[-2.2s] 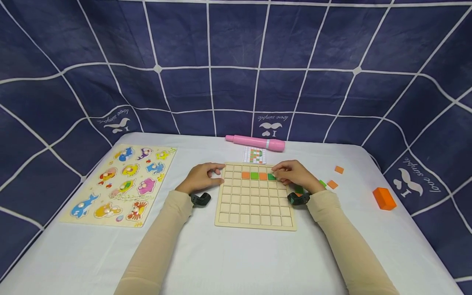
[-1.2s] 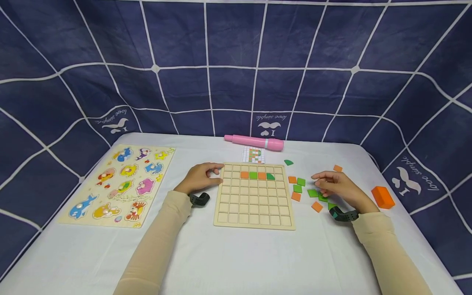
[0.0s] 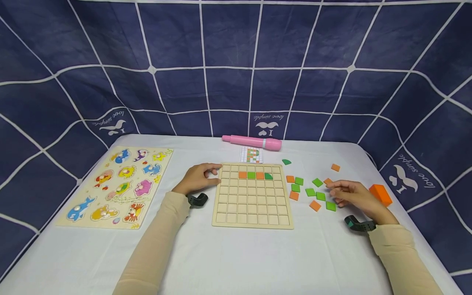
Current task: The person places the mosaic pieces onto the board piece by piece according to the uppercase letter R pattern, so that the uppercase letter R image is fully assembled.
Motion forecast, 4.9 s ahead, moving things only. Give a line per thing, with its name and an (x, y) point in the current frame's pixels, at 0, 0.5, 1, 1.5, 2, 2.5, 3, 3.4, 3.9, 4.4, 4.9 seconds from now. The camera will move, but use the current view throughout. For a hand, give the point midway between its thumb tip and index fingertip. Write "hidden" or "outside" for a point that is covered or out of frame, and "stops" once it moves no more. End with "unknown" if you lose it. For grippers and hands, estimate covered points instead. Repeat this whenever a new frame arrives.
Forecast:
light green square tile: (331, 206) (331, 206) (331, 206) (331, 207) (332, 202) (326, 197) (308, 190) (292, 184) (273, 182) (258, 182) (249, 180)
right hand: (330, 193) (333, 199) (334, 208) (335, 210) (336, 207) (331, 200) (312, 193) (296, 187) (276, 184) (260, 184) (250, 183)

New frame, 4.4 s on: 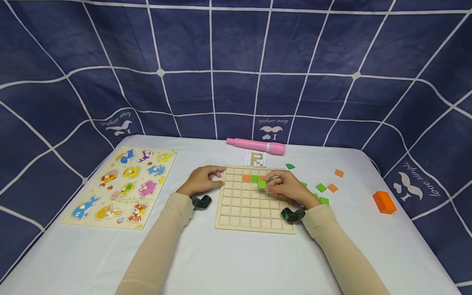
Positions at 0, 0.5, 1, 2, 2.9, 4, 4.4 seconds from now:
light green square tile: (262, 185) (253, 183) (247, 185) stops
right hand: (264, 187) (253, 186) (247, 187) (253, 188) (302, 197) (321, 201) (324, 203)

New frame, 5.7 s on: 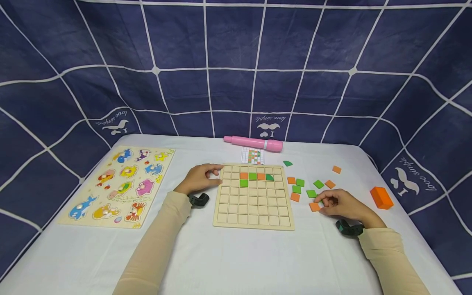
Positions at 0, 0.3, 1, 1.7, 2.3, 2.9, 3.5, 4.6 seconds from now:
orange square tile: (314, 206) (314, 206) (307, 201) (280, 194) (258, 188) (245, 191) stops
right hand: (318, 210) (318, 210) (311, 206) (283, 197) (260, 190) (246, 193) (245, 194) (270, 193)

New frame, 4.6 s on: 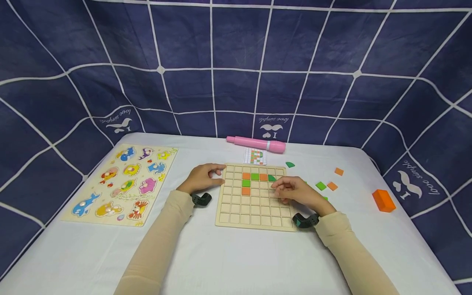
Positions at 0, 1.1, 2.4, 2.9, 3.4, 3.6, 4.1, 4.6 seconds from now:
light green square tile: (325, 198) (325, 198) (324, 200) (325, 199) (321, 196) (316, 195) (298, 191) (279, 188)
right hand: (273, 193) (323, 195) (328, 203) (328, 204) (324, 200) (319, 199) (302, 194) (281, 191)

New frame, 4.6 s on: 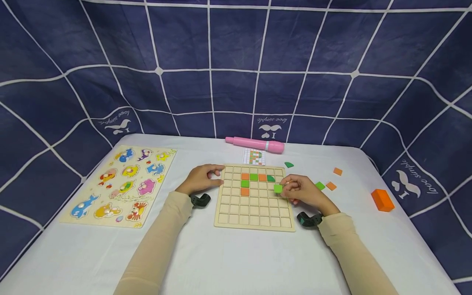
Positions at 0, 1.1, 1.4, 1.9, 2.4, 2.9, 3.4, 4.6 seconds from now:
light green square tile: (278, 188) (256, 189) stops
right hand: (280, 192) (257, 192) (255, 193) (255, 195) (259, 191) (275, 186) (299, 181) (336, 177)

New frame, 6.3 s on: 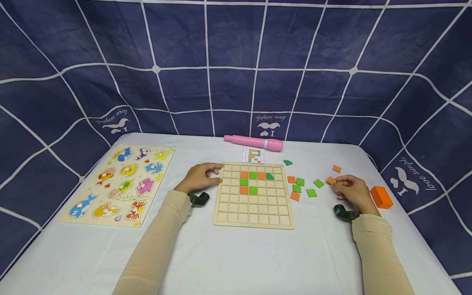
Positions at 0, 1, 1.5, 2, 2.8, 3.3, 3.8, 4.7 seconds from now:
orange square tile: (331, 180) (314, 173) (298, 177) (283, 182) (266, 186) (263, 189) stops
right hand: (335, 185) (317, 177) (300, 180) (285, 185) (267, 189) (264, 192) (263, 194) (275, 183)

